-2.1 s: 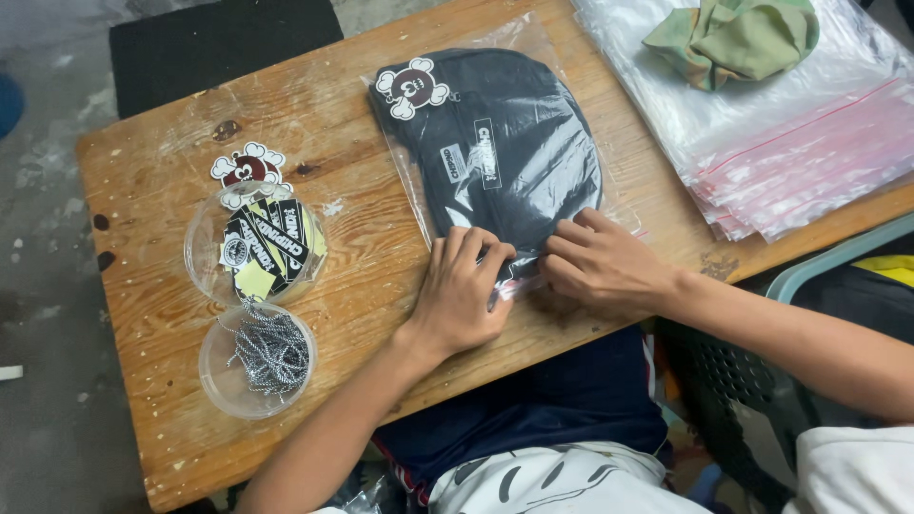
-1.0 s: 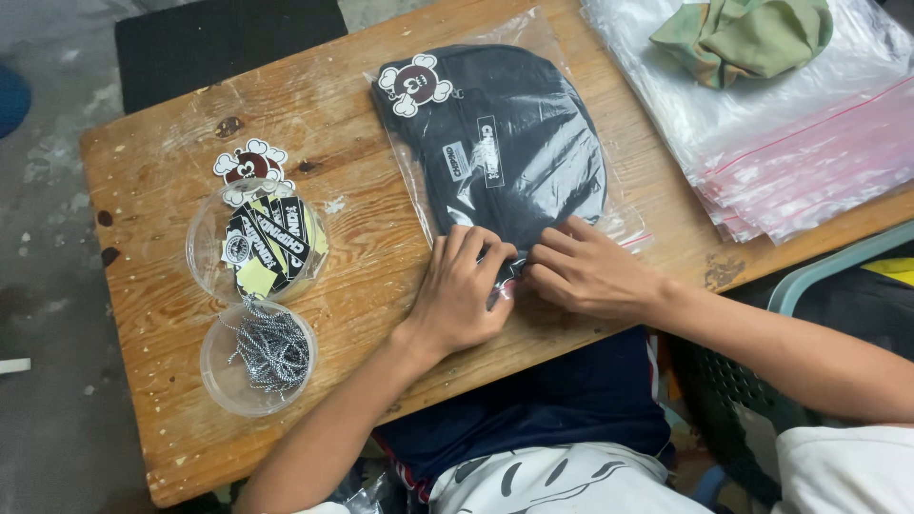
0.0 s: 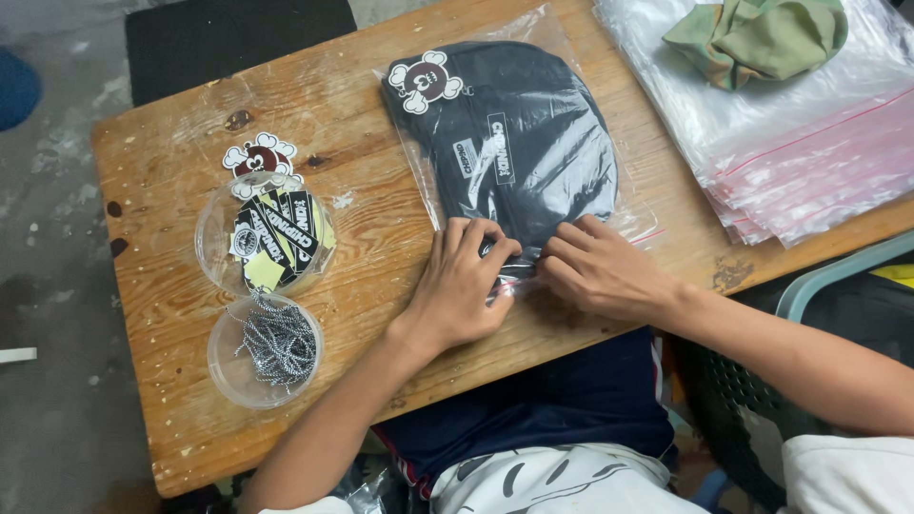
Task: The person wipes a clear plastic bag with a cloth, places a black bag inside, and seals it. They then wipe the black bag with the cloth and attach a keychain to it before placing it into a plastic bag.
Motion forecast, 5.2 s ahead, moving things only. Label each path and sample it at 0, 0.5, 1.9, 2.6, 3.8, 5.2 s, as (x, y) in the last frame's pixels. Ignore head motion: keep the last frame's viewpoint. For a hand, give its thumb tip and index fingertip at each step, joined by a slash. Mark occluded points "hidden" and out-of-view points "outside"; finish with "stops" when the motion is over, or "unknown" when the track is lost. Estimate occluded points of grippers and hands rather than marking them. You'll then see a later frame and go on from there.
left hand: (500, 292)/(516, 254) (501, 292)/(517, 255) (500, 295)/(516, 251) (493, 294)/(513, 252) (488, 311)/(509, 256) (491, 316)/(512, 257)
right hand: (540, 272)/(559, 273) (544, 280)/(557, 275) (534, 282)/(546, 280) (519, 283)/(537, 279) (503, 291)/(516, 286) (500, 292)/(516, 284)

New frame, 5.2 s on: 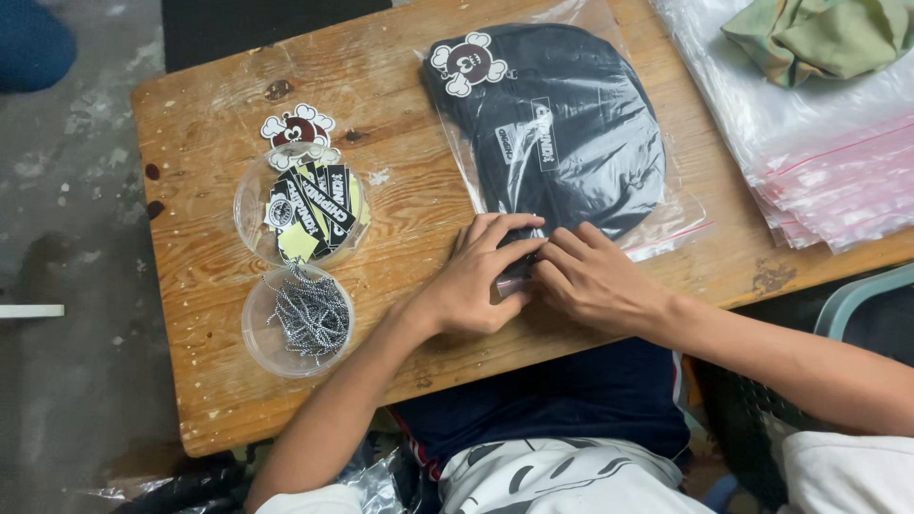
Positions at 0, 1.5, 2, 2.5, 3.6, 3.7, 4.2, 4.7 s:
black pouch with skull tag in clear zip bag: (557, 136) (548, 184) (630, 215) (565, 233) (550, 229) (550, 229) (560, 233) (584, 245)
left hand: (524, 303)/(551, 245) (527, 289)/(540, 245) (642, 251)/(643, 212) (509, 253)/(507, 222) (560, 213)/(563, 154) (559, 213)/(565, 155) (562, 217)/(566, 155) (570, 276)/(568, 244)
right hand: (537, 281)/(553, 273) (581, 74)/(618, 83) (747, 154)/(697, 155) (568, 289)/(588, 156) (540, 291)/(565, 193) (539, 291)/(565, 194) (547, 311)/(574, 223) (470, 158)/(478, 149)

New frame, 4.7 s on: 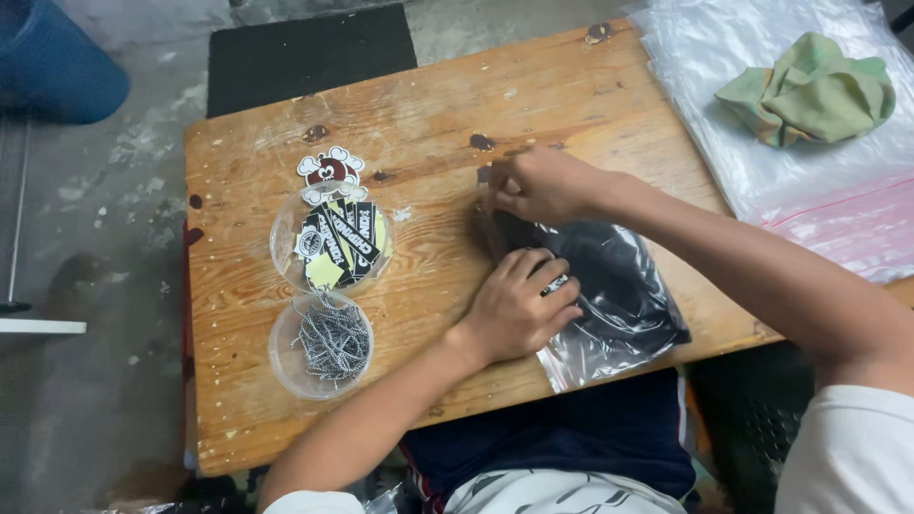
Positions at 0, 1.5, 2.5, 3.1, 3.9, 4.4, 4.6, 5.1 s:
black pouch with skull tag in clear zip bag: (593, 286) (590, 279) (659, 283) outside outside hidden hidden hidden
left hand: (580, 315)/(577, 284) (584, 317)/(584, 288) (546, 261)/(513, 252) outside outside outside outside outside
right hand: (488, 202)/(495, 195) (496, 217)/(512, 213) (760, 234)/(757, 223) (502, 379)/(495, 366) outside outside outside outside

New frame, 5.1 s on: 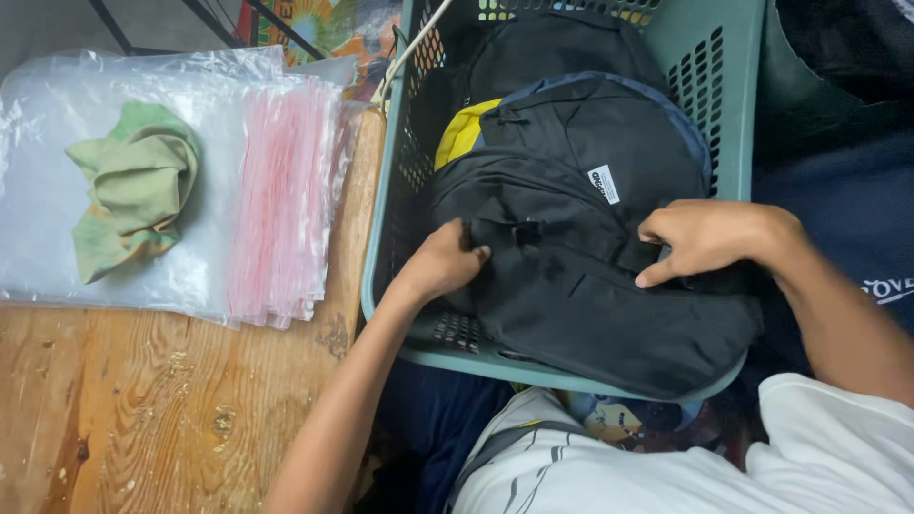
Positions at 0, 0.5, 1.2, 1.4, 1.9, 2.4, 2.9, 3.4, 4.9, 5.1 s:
black waist bag with brown patch: (593, 293) (533, 305) outside outside outside outside outside (168, 511) outside outside
green cloth: (136, 188) (136, 188) (136, 188) (136, 188) (136, 188) (136, 188) (136, 188) (66, 235) outside outside
left hand: (486, 248)/(482, 235) (385, 228)/(381, 217) outside outside outside outside outside (165, 500)/outside outside outside
right hand: (640, 285)/(650, 248) (613, 308)/(580, 283) (184, 487)/(149, 435) outside/(113, 463) outside/(122, 478) outside (169, 496)/(121, 448) (81, 268)/(12, 173) outside outside

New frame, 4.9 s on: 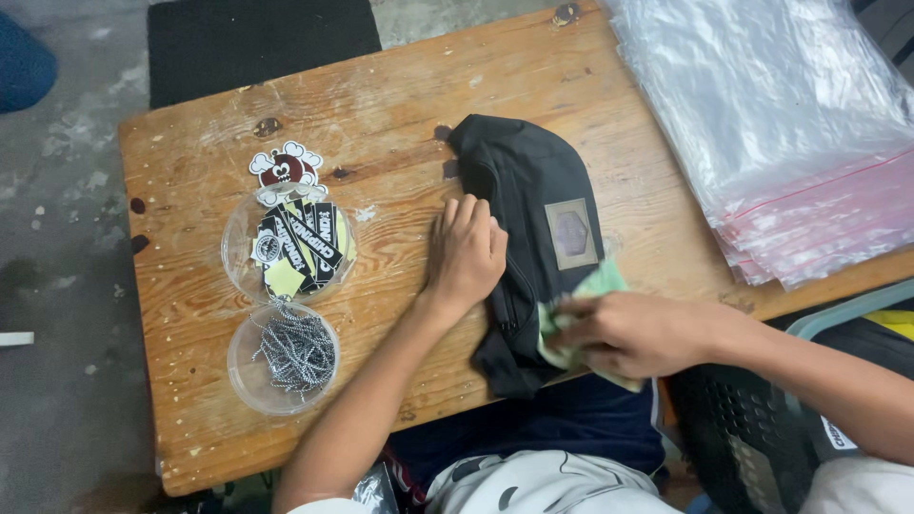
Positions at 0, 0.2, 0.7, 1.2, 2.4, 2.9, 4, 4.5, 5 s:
black waist bag with brown patch: (531, 246) (529, 245) (538, 255) (539, 256) (548, 267) (545, 263) (540, 260) (549, 251) (547, 252)
green cloth: (588, 321) (597, 303) (563, 241) (554, 242) (530, 159) (498, 131) (567, 255) (525, 370) (608, 340)
left hand: (492, 224)/(486, 233) (498, 224)/(488, 219) (527, 241)/(498, 229) (505, 237)/(501, 233) (516, 244)/(521, 211) (518, 247)/(519, 211) (522, 244)/(524, 214) (526, 243)/(524, 211) (538, 247)/(523, 211)
right hand: (582, 356)/(557, 351) (609, 296)/(575, 280) (545, 230)/(531, 188) (544, 267)/(522, 242) (498, 141)/(484, 146) (497, 139)/(477, 126) (559, 297)/(554, 233) (534, 399)/(518, 367) (617, 379)/(606, 335)

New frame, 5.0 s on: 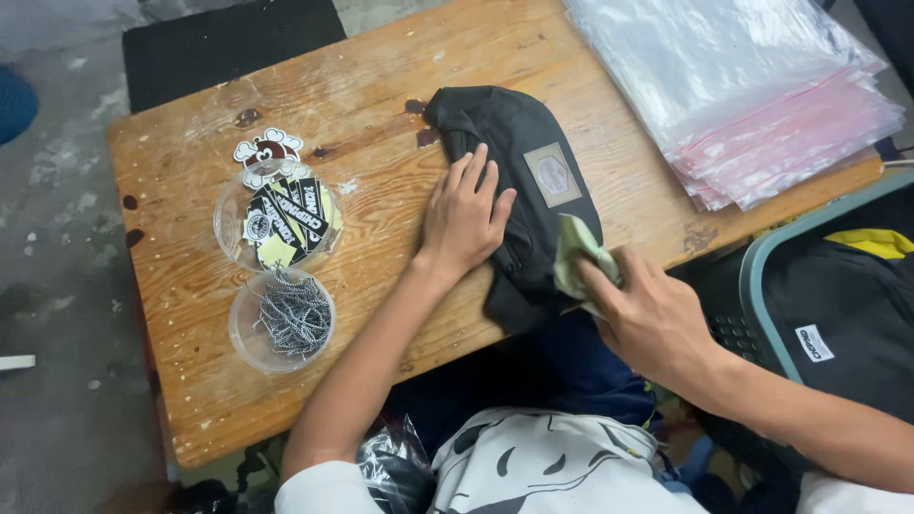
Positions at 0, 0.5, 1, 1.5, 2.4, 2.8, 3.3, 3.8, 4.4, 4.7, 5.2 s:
black waist bag with brown patch: (521, 200) (519, 185) (517, 197) (515, 190) (496, 165) (495, 149) (505, 180) (486, 224) (504, 219) (505, 212) (507, 203)
green cloth: (583, 264) (542, 238) (514, 166) (546, 222) (584, 232) (555, 124) (513, 157) (507, 242) (550, 292) (584, 204) (536, 290)
left hand: (511, 194)/(495, 166) (491, 214)/(465, 159) (491, 210)/(459, 159) (457, 181)/(441, 135) (468, 196)/(449, 157) (465, 203)/(465, 175) (456, 220)/(453, 193) (450, 176)/(449, 152) (447, 174)/(450, 157) (451, 165)/(458, 157) (486, 194)/(488, 160)
right hand: (598, 306)/(582, 265) (544, 253)/(515, 214) (477, 157)/(472, 143) (520, 212)/(485, 201) (586, 247)/(550, 193) (572, 180)/(574, 122) (528, 145)/(511, 108) (547, 246)/(500, 208) (572, 291)/(541, 284) (600, 196)/(585, 154) (562, 316)/(525, 302)

